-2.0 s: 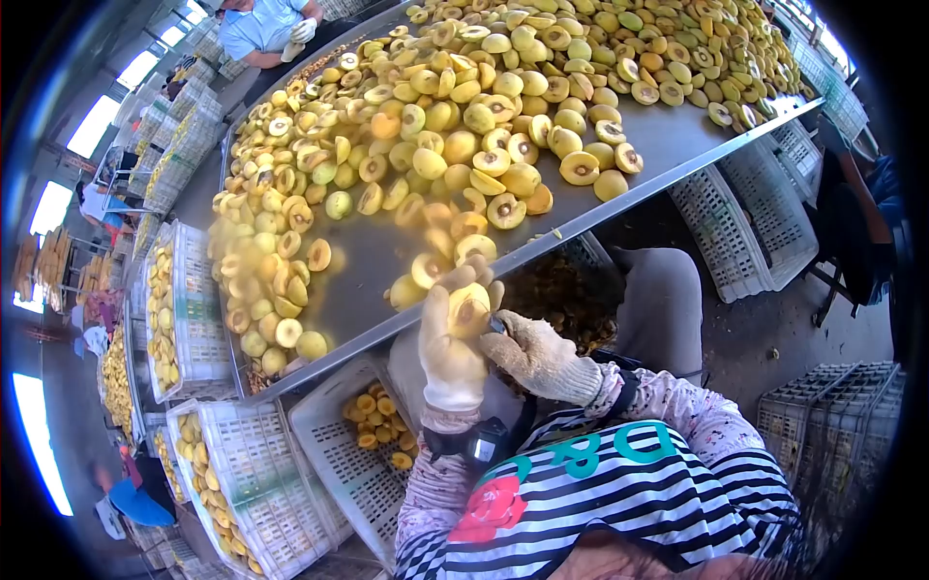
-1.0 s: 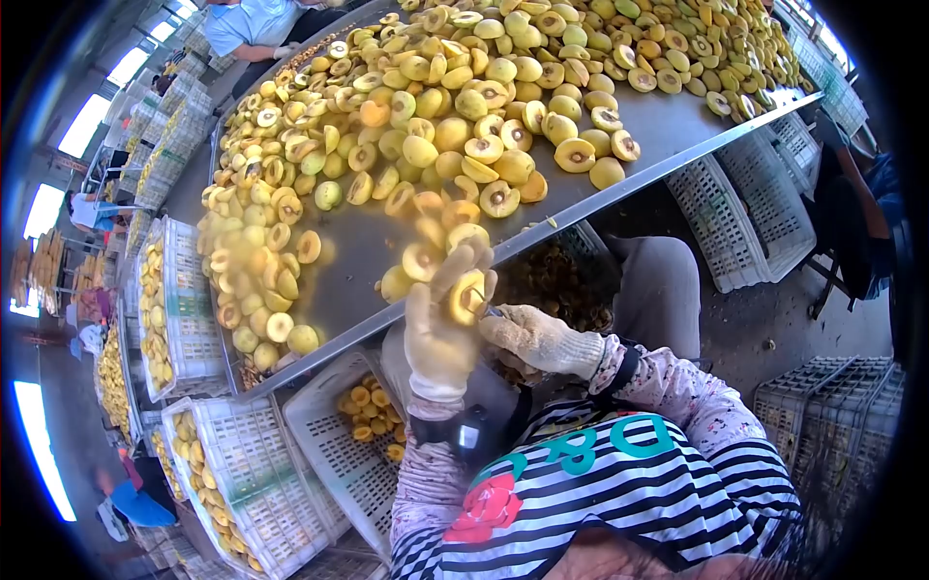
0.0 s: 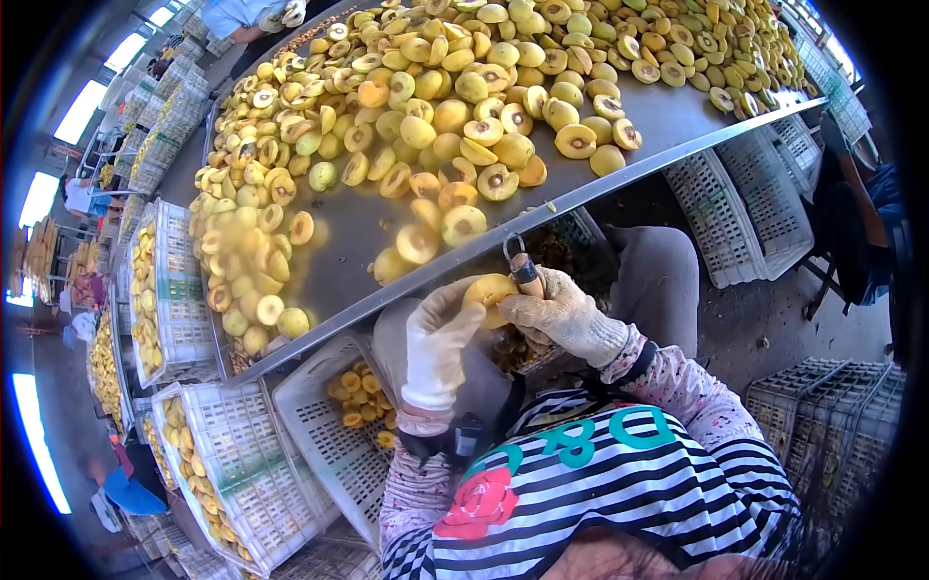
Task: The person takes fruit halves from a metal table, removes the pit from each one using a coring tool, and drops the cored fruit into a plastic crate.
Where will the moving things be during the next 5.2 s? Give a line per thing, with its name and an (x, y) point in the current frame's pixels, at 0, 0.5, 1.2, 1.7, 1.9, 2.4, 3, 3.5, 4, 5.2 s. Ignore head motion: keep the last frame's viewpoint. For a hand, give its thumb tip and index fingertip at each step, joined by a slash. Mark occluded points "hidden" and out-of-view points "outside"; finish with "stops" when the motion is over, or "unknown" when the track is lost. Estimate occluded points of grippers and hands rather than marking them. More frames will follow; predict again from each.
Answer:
coring tool with metal loop: (524, 270) (528, 262) (495, 337) (479, 340) (489, 340) (533, 356) (523, 292) (479, 342) (467, 330) (484, 329)
yellow peach half: (491, 300) (498, 295) (422, 291) (451, 304) (465, 310) (386, 355) hidden hidden hidden hidden
yellow peach half: (392, 265) (392, 265) (392, 265) (392, 265) (392, 265) (392, 265) (385, 252) (400, 303) (439, 311) (460, 310)
left hand: (478, 305)/(478, 279) (482, 295)/(481, 279) (415, 315)/(424, 296) (431, 321)/(439, 305) (441, 315)/(452, 300) (368, 378)/(362, 346) (405, 265)/(385, 238) (358, 289)/(391, 262) (386, 300)/(427, 277) (413, 285)/(458, 275)
right hand: (504, 305)/(501, 301) (510, 296)/(508, 299) (482, 374)/(475, 361) (477, 382)/(476, 382) (494, 382)/(496, 382) (519, 392)/(522, 373) (520, 321)/(514, 309) (478, 364)/(474, 362) (456, 347)/(454, 344) (472, 347)/(472, 342)

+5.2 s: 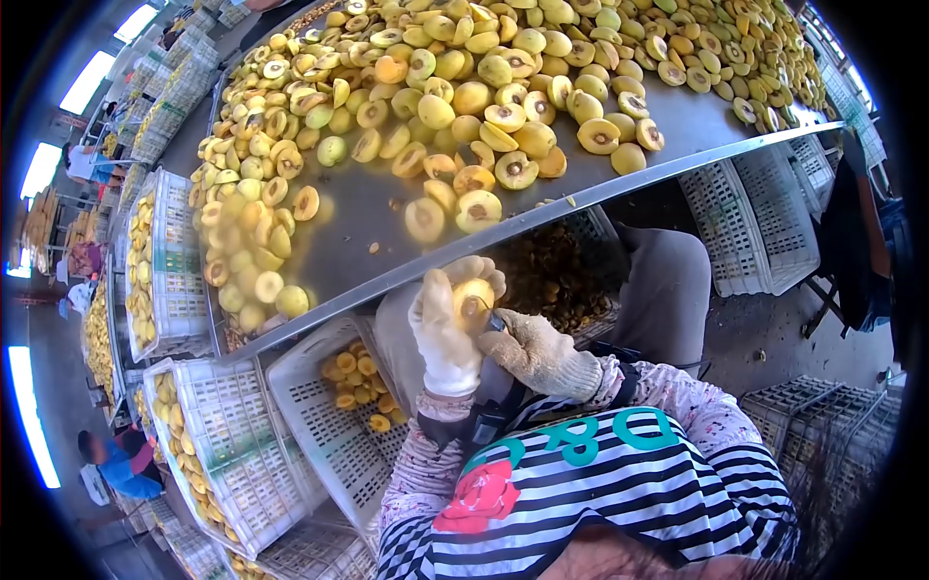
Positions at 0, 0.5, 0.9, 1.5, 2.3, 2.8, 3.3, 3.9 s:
coring tool with metal loop: (495, 322) (497, 334) (505, 337) (512, 305) (499, 309) (495, 313) (502, 335) (497, 341)
yellow peach half: (424, 219) (424, 219) (424, 219) (424, 219) (470, 288) (471, 290) (488, 298) (493, 308)
left hand: (427, 272)/(474, 265) (490, 266)/(515, 274) (449, 251)/(486, 247) (396, 236)/(382, 211) (424, 260)/(465, 252) (435, 254)/(465, 250) (462, 285)/(485, 263) (464, 267)/(504, 292)
right hand: (482, 340)/(481, 335) (495, 341)/(514, 374) (534, 318)/(541, 375) (515, 326)/(506, 323) (489, 331)/(490, 328) (480, 332)/(480, 329) (504, 344)/(519, 377) (506, 333)/(518, 375)

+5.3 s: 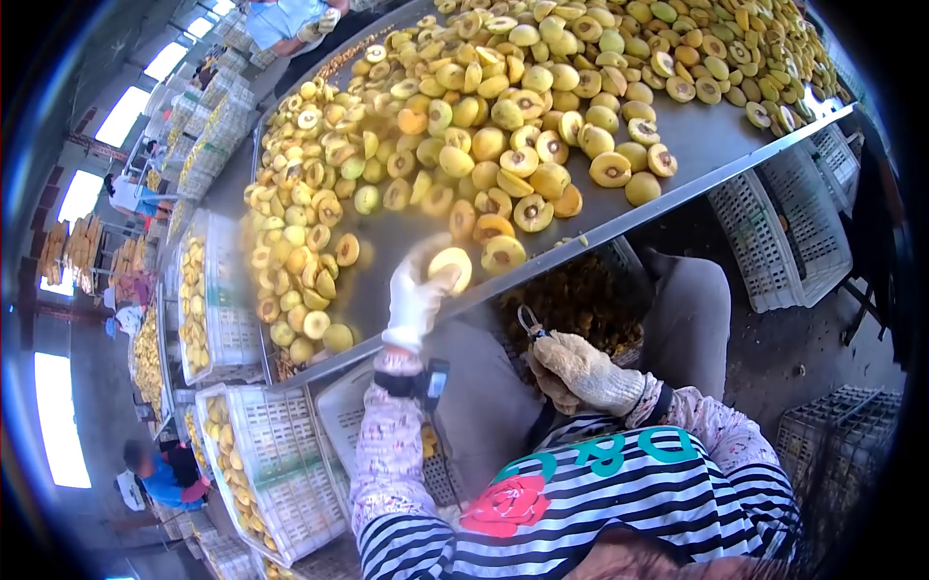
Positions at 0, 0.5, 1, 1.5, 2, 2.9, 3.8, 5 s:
coring tool with metal loop: (536, 331) (513, 354) (517, 361) (516, 364) (525, 366) (511, 369) (532, 341) (517, 355)
yellow peach half: (450, 270) (479, 336) (488, 341) (493, 341) (511, 343) (508, 339) hidden hidden
yellow peach half: (502, 255) (502, 255) (502, 255) (502, 255) (502, 255) (502, 255) (502, 255) (492, 335)
left hand: (455, 264)/(450, 244) (432, 308)/(478, 306) (468, 325)/(496, 325) (466, 314)/(507, 309) (499, 310)/(523, 304) (489, 308)/(520, 292) (398, 368)/(395, 353) (454, 315)/(487, 305)
right hand: (535, 348)/(549, 376) (504, 371)/(507, 372) (504, 382)/(505, 378) (505, 377)/(513, 395) (509, 384)/(513, 378) (526, 359)/(530, 402) (533, 343)/(530, 375) (501, 367)/(505, 370)

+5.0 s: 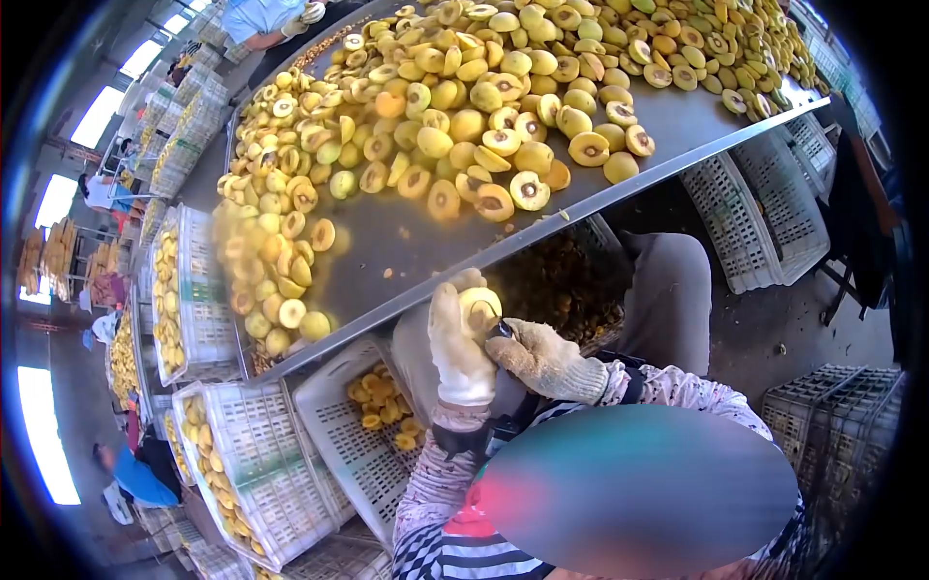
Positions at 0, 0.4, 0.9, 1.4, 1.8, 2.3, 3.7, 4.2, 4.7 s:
coring tool with metal loop: (504, 329) (495, 329) (506, 335) (501, 333) (506, 349) (496, 352) (530, 299) (528, 299) (507, 325)
yellow peach half: (479, 307) (470, 298) (490, 303) (489, 299) (503, 329) (484, 330) hidden hidden hidden
yellow peach half: (444, 200) (444, 200) (444, 200) (444, 200) (444, 200) (444, 200) (444, 200) (451, 212) (477, 305)
left hand: (439, 287)/(472, 277) (438, 289)/(465, 278) (471, 305)/(490, 282) (445, 302)/(482, 273) (486, 316)/(513, 315) (472, 302)/(496, 328) (374, 352)/(371, 350) (452, 218)/(447, 189) (450, 282)/(461, 277)
right hand: (488, 341)/(491, 347) (477, 352)/(475, 349) (493, 359)/(487, 372) (487, 349)/(486, 364) (492, 367)/(486, 370) (503, 351)/(518, 388) (535, 315)/(535, 340) (526, 316)/(526, 331) (496, 338)/(498, 346)

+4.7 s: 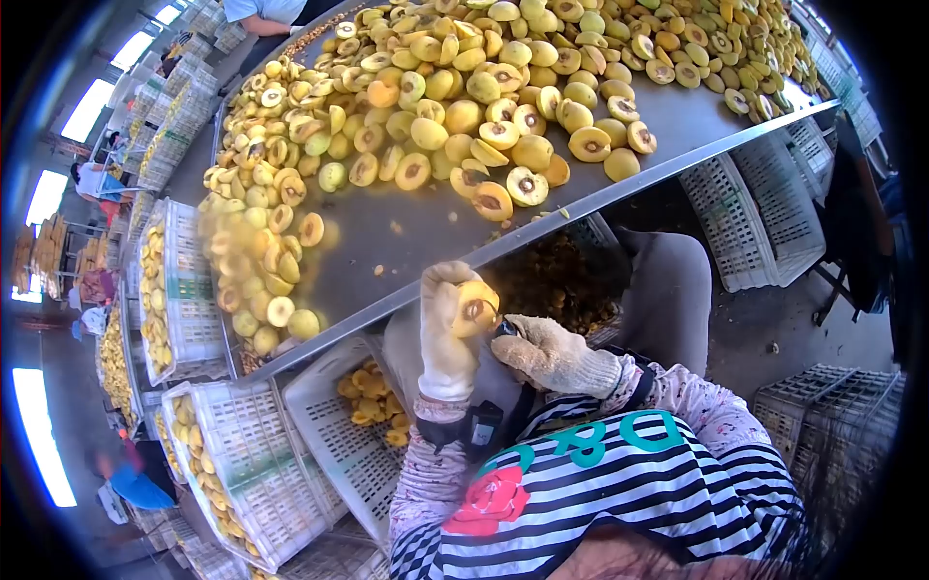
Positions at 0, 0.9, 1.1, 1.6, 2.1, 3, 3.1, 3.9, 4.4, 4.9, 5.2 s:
coring tool with metal loop: (505, 328) (504, 341) (503, 343) (491, 338) (506, 335) (572, 269) (560, 258) (512, 327) (495, 348) (506, 349) (516, 344)
yellow peach half: (475, 307) (493, 316) (493, 318) (490, 307) (497, 307) hidden hidden hidden hidden hidden hidden
yellow peach half: (492, 202) (492, 202) (492, 202) (492, 202) (492, 202) (495, 204) (495, 207) (480, 314) (470, 330) (487, 324) (493, 327)
left hand: (447, 284)/(458, 279) (470, 294)/(500, 302) (453, 284)/(502, 301) (467, 278)/(504, 294) (453, 274)/(500, 280) (497, 211)/(492, 176) (500, 209)/(491, 180) (488, 309)/(477, 306) (417, 303)/(465, 303) (466, 316)/(494, 310) (464, 299)/(482, 263)
right hand: (494, 342)/(495, 349) (494, 354)/(495, 370) (500, 348)/(518, 382) (505, 331)/(504, 380) (526, 319)/(533, 363) (561, 277)/(561, 306) (549, 268)/(545, 293) (503, 347)/(509, 352) (481, 366)/(492, 358) (493, 370)/(492, 365) (507, 358)/(516, 386)

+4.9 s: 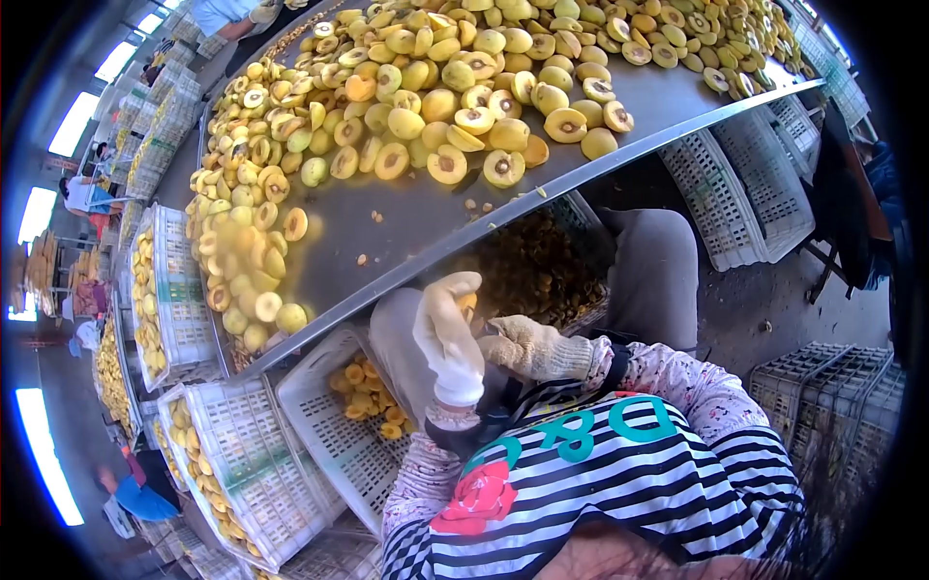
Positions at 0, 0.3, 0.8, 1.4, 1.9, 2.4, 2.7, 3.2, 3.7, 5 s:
coring tool with metal loop: (488, 329) (496, 322) (489, 329) (480, 336) (466, 332) (499, 322) (505, 296) (533, 259) (489, 300) (489, 308)
yellow peach half: (466, 303) (472, 306) (480, 303) (481, 314) (459, 301) (448, 293) hidden hidden hidden hidden
yellow peach half: (447, 164) (447, 164) (447, 164) (447, 164) (447, 164) (447, 164) (447, 164) (465, 187) (467, 275) (388, 341)
left hand: (443, 293)/(472, 288) (438, 276)/(456, 241) (447, 277)/(460, 249) (478, 273)/(513, 257) (414, 266)/(449, 249) (401, 250)/(442, 235) (392, 271)/(395, 252) (470, 191)/(451, 163) (440, 249)/(463, 244) (364, 319)/(384, 299)
right hand: (476, 350)/(475, 347) (487, 336)/(499, 365) (489, 337)/(502, 371) (486, 342)/(509, 379) (469, 332)/(492, 363) (514, 334)/(537, 363) (505, 309)/(517, 339) (531, 278)/(534, 297) (474, 311)/(478, 322) (485, 319)/(505, 345)

